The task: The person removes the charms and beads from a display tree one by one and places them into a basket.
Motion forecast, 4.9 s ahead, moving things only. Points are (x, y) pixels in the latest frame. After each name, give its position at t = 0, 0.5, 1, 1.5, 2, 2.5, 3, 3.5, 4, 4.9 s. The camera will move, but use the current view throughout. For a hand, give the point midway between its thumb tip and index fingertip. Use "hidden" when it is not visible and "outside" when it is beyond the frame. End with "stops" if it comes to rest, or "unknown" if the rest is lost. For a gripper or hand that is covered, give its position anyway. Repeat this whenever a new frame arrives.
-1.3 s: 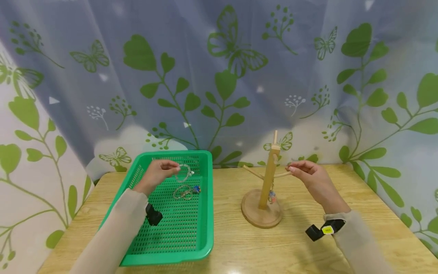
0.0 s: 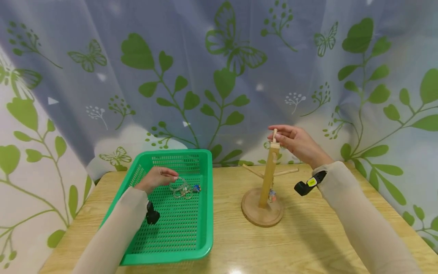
white beaded bracelet: (179, 185) (180, 187) (182, 197) stops
bracelet with pale blue and pink charm: (272, 194) (272, 194) (272, 194) (272, 194) (272, 194) (272, 194) (272, 194) (272, 194) (255, 205) (253, 197)
wooden display tree: (266, 187) (266, 187) (263, 187) (261, 187) (257, 182) (254, 184) stops
left hand: (180, 174) (180, 176) (181, 172) (188, 165) (200, 163) (218, 167) (236, 177) (250, 187) (255, 193) (249, 196)
right hand: (268, 132) (268, 134) (273, 137) (276, 140) (277, 141) (274, 144) stops

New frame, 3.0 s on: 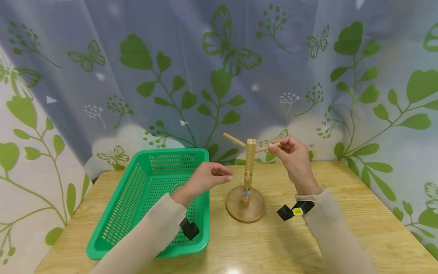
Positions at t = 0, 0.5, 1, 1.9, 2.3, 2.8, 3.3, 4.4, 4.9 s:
bracelet with pale blue and pink charm: (246, 192) (246, 192) (247, 193) (246, 191) (248, 191) (249, 191) (250, 190) (249, 186) (244, 183)
left hand: (232, 174) (246, 184) (251, 189) (245, 194) (247, 193) (249, 194) (250, 193) (249, 188) (245, 186)

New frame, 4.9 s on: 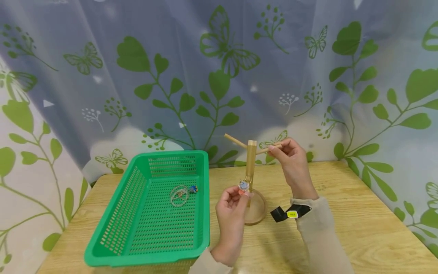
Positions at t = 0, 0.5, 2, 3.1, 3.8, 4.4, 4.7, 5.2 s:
bracelet with pale blue and pink charm: (244, 185) (244, 182) (195, 164) (179, 161) (180, 166) (179, 176) (177, 180) (177, 190)
left hand: (245, 188) (245, 184) (199, 167) (182, 161) (182, 165) (180, 173) stops

